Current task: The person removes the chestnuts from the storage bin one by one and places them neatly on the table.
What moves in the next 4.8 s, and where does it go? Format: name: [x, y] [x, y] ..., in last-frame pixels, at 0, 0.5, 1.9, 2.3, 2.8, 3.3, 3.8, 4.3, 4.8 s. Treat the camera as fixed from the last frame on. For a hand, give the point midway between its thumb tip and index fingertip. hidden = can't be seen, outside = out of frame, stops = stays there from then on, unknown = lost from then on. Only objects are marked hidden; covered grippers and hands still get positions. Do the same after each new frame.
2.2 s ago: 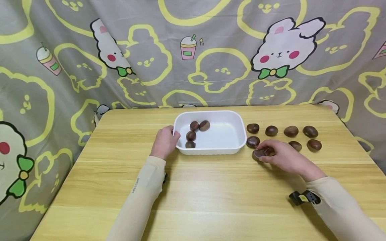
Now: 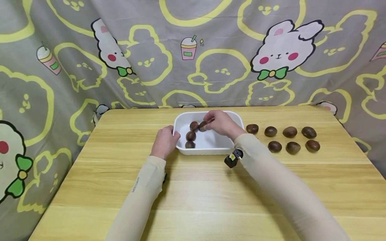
oblong brown chestnut: [203, 126] [203, 126] [205, 133] [209, 128] [219, 125] [230, 126] [245, 130] [260, 136] [273, 147]
right hand: [203, 125] [201, 126] [206, 132] [210, 128] [219, 126] [232, 127] [247, 128] [264, 134] [277, 147]

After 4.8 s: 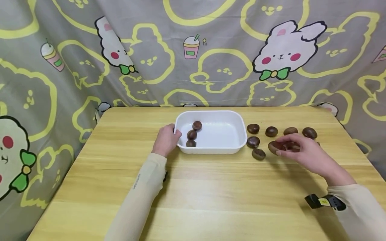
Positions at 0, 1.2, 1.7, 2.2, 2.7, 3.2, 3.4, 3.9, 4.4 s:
oblong brown chestnut: [274, 147] [278, 162] stops
right hand: [278, 147] [279, 163] [284, 157] [251, 138] [209, 137] [191, 142] [190, 142] [189, 145] [189, 146]

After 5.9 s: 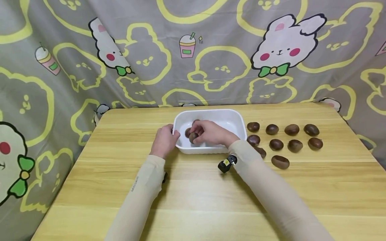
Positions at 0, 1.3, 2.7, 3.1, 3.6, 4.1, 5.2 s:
brown chestnut: [194, 137] [249, 131] [299, 159] stops
right hand: [192, 138] [249, 130] [300, 157] [301, 160] [303, 160] [306, 155] [224, 121]

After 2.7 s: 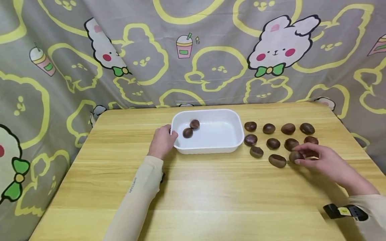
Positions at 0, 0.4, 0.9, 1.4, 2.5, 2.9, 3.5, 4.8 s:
brown chestnut: [195, 124] [195, 124] [195, 124] [195, 124] [195, 124] [195, 124] [195, 124] [197, 131]
right hand: [296, 156] [297, 159] [299, 159] [303, 153] [221, 121] [210, 122] [196, 124] [195, 132]

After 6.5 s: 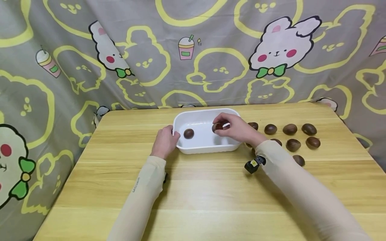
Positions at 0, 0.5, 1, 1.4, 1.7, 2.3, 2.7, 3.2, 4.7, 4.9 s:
brown chestnut: [217, 127] [231, 129] [255, 129] [271, 131] [290, 132] [314, 144] [316, 154] [315, 159] stops
right hand: [215, 129] [230, 129] [254, 129] [272, 131] [290, 132] [315, 144] [316, 153] [313, 156] [286, 120] [262, 118]

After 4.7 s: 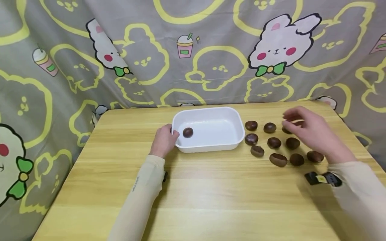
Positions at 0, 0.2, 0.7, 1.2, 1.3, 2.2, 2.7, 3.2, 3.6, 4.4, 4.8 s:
brown chestnut: [188, 133] [188, 133] [188, 133] [188, 133] [188, 133] [188, 132] [188, 134] [189, 134] [194, 133] [225, 134] [236, 140]
right hand: [286, 119] [261, 117] [232, 123] [207, 128] [205, 129] [188, 132] [187, 134] [187, 135] [192, 133] [224, 135] [236, 140]

